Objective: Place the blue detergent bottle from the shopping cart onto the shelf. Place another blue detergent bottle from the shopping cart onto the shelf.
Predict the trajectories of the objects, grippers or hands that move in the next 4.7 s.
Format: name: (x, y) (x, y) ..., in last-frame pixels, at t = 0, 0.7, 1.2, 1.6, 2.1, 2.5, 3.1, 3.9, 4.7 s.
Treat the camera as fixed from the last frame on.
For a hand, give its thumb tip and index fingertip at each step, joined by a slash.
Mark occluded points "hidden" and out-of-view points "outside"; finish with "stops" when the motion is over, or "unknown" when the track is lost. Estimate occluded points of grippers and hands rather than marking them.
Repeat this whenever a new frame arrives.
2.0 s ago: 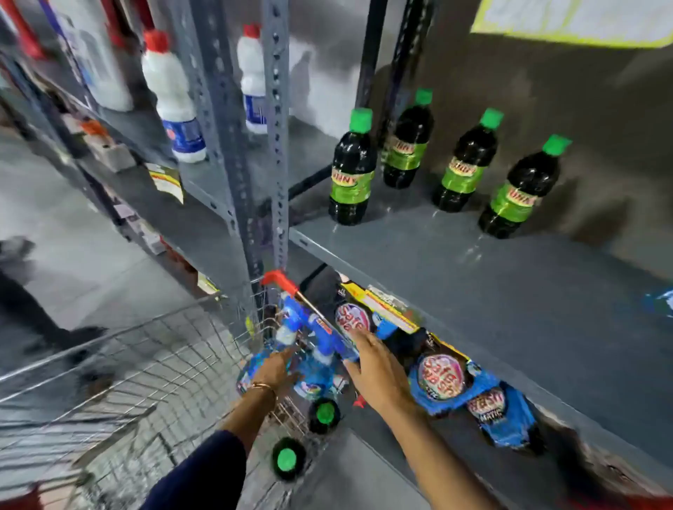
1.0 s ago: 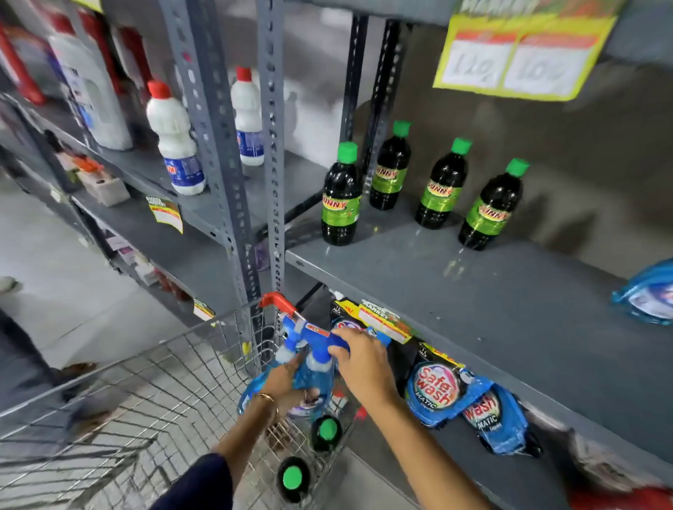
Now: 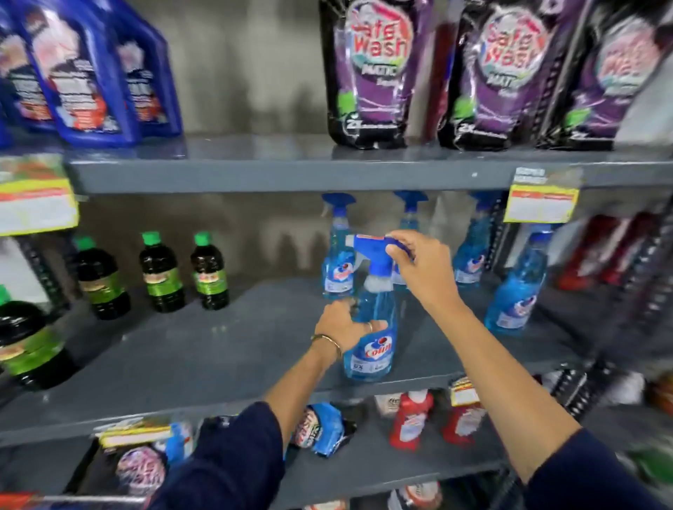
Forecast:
blue Colin spray bottle: (373, 315) (438, 285) (434, 289) (442, 279) stops
blue Colin spray bottle: outside outside outside outside outside outside outside (54, 470) (372, 299)
left hand: (386, 323)/(370, 312) (451, 286)/(428, 275) (404, 309)/(388, 283) (246, 346)/(234, 332) outside/(1, 504) outside outside (96, 489)/(58, 460) (361, 317)/(337, 303)
right hand: (391, 246)/(386, 235) (457, 224)/(454, 215) (440, 234)/(448, 218) (291, 308)/(289, 295) (94, 437)/(87, 409) outside/(24, 485) outside/(36, 508) (66, 380)/(38, 365) (364, 231)/(346, 221)

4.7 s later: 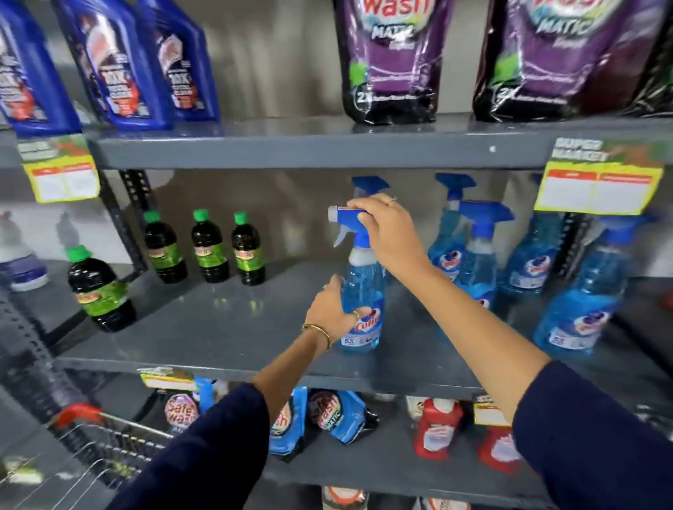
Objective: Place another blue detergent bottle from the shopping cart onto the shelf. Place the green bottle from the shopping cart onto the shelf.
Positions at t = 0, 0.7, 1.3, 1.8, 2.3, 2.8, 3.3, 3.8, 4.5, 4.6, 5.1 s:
blue Colin spray bottle: (362, 289) (381, 276) (382, 284) (386, 277) stops
dark Sunny bottle with green cap: outside outside outside outside outside outside outside outside (89, 393) (102, 355) (160, 306)
left hand: (368, 309)/(346, 292) (390, 295)/(368, 269) (373, 322)/(355, 286) (186, 382)/(191, 351) outside outside outside outside (74, 417)/(87, 427) (86, 385)/(101, 389) (147, 330)/(154, 325)
right hand: (368, 216)/(351, 205) (390, 214)/(368, 197) (402, 240)/(370, 199) (234, 308)/(199, 289) (122, 444)/(118, 450) outside outside outside (39, 364)/(37, 352) (62, 322)/(62, 310) (128, 277)/(135, 263)

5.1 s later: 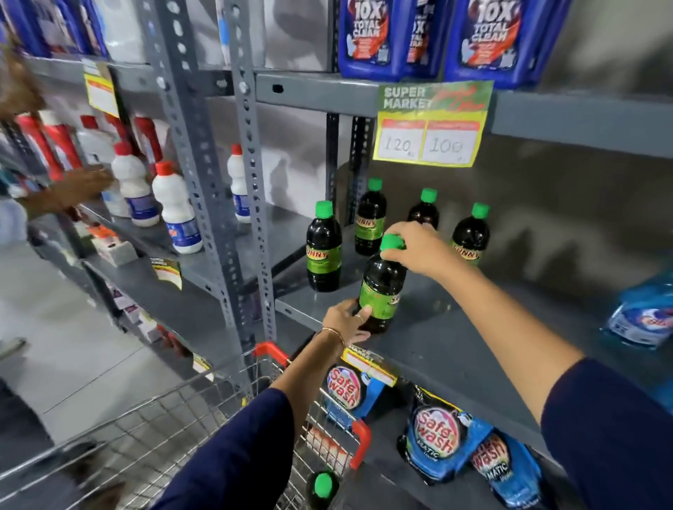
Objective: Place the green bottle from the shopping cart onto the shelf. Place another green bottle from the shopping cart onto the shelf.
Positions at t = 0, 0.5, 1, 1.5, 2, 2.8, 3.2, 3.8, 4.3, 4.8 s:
dark Sunny bottle with green cap: (382, 287) (387, 271) stops
dark Sunny bottle with green cap: (322, 489) (322, 489) (322, 489) (311, 497) (302, 504) (322, 420) (436, 357) (469, 321) (461, 299) (461, 301)
left hand: (367, 309)/(367, 303) (366, 298)/(355, 291) (277, 359)/(276, 362) (263, 481)/(270, 478) (275, 498)/(279, 503) (297, 430)/(317, 450) (398, 366)/(426, 378) (429, 327)/(437, 326) (454, 334)/(438, 304) (395, 331)/(379, 310)
right hand: (380, 253)/(384, 237) (390, 236)/(393, 217) (324, 358)/(315, 351) (313, 502)/(319, 481) (308, 485)/(309, 478) (356, 388)/(354, 387) (471, 325)/(468, 301) (485, 289)/(477, 265) (467, 265)/(467, 246) (441, 256)/(454, 223)

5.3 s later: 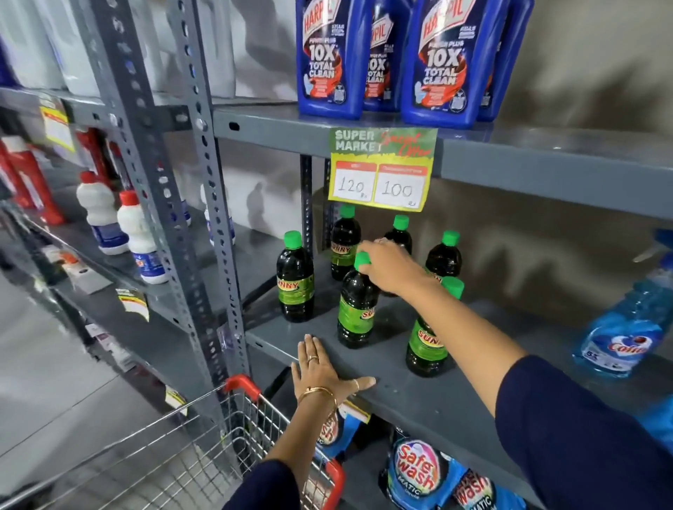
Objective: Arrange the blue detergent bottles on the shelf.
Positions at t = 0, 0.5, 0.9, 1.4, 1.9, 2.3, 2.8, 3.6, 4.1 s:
blue Colin spray bottle: (657, 431) (657, 431) (657, 431) (657, 431) (657, 431) outside outside (672, 395) (672, 395)
left hand: (374, 378)/(309, 334) (374, 378)/(308, 334) (374, 376)/(308, 334) (417, 405)/(360, 358) (574, 488)/(518, 419) (619, 508)/(550, 425) outside/(551, 423) outside/(603, 464) outside
right hand: (362, 267)/(360, 252) (350, 259)/(368, 257) (351, 260)/(373, 256) (500, 277)/(516, 284) outside (671, 422)/outside (623, 433)/outside outside outside

